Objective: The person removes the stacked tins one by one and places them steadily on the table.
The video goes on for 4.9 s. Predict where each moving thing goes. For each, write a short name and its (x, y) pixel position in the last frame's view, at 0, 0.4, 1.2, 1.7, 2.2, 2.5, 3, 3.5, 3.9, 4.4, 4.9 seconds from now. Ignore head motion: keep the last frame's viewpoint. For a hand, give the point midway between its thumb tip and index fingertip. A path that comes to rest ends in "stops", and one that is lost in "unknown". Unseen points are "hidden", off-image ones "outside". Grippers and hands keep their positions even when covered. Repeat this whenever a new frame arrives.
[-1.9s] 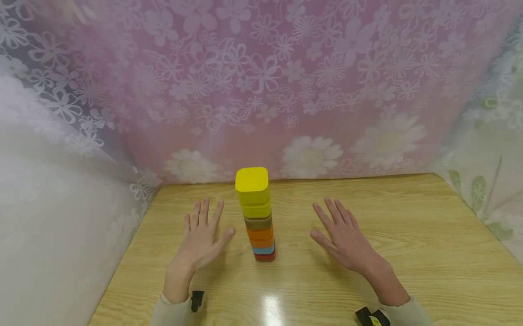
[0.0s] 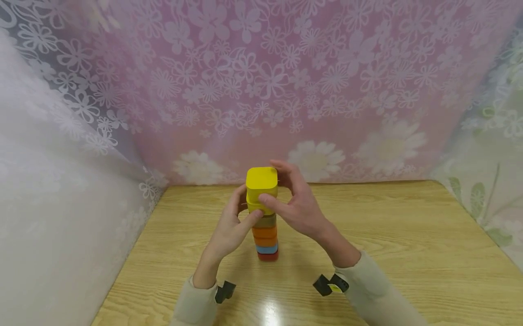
yellow square tin: (262, 183) (271, 183) (291, 185) (290, 197) (291, 207) (290, 212) (289, 218) (289, 225) (289, 230) (289, 236) (289, 240)
right hand: (271, 180) (280, 180) (302, 185) (302, 195) (300, 204) (299, 209) (298, 214) (295, 221) (294, 226) (293, 232) (291, 235)

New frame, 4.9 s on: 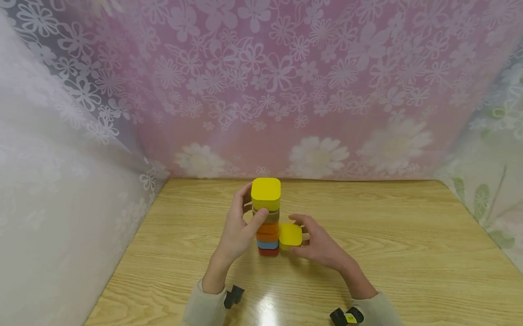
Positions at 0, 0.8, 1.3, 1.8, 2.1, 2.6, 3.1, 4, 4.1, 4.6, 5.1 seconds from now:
right hand: (294, 232) (294, 236) (293, 237) (293, 239) stops

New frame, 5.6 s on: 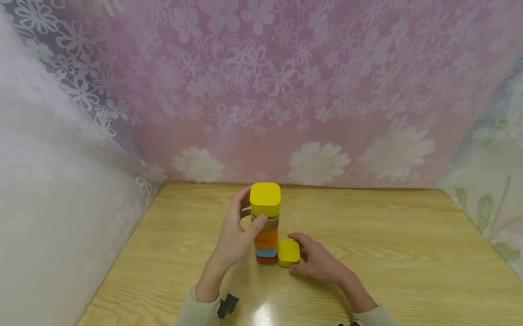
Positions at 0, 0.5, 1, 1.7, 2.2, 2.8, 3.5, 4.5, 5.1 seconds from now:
yellow square tin: (265, 198) (265, 198) (265, 198) (265, 198) (265, 198) (266, 197) (266, 199) (279, 201) (287, 204)
right hand: (294, 250) (294, 250) (296, 250) (294, 221) (283, 199) (274, 197) (276, 197) (290, 200) (298, 203)

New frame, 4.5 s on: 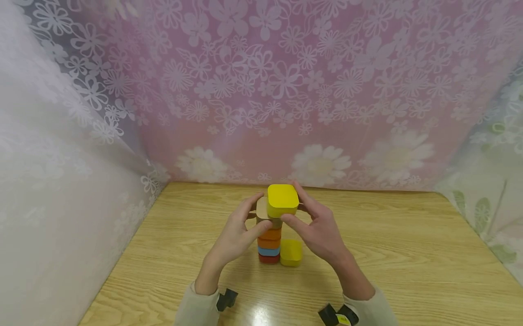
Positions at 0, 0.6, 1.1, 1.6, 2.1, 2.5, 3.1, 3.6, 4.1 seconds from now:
yellow square tin: (283, 200) (291, 203) (297, 209) (299, 211) (300, 213) (300, 215) (298, 216) (296, 218) (296, 221)
right hand: (294, 199) (302, 202) (307, 209) (308, 212) (309, 214) (308, 215) (307, 216) stops

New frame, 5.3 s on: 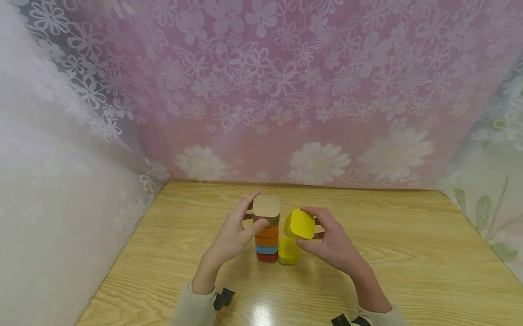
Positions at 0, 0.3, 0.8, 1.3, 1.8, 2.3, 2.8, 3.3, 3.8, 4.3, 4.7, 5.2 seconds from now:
yellow square tin: (300, 225) (303, 228) (305, 235) (306, 238) (309, 240) (311, 241) (313, 245) (312, 246) (312, 247) (311, 248) (311, 248) (303, 257)
right hand: (303, 224) (305, 226) (308, 234) (310, 238) (312, 239) (316, 242) (316, 247) (315, 249) stops

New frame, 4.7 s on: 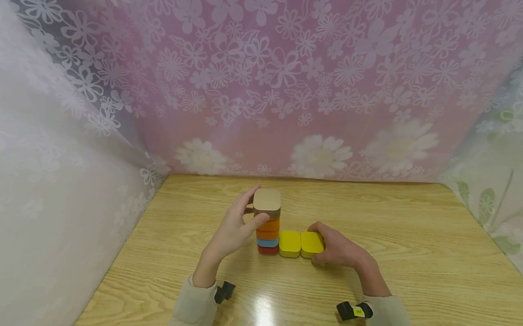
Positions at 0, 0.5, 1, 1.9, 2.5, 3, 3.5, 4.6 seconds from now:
yellow square tin: (312, 244) (302, 256) stops
left hand: (270, 199) (270, 200) (270, 200) (271, 200) (270, 200) (270, 200) (271, 202) (268, 211)
right hand: (315, 246) (313, 243) (311, 237) (304, 216) (286, 205) (278, 205) stops

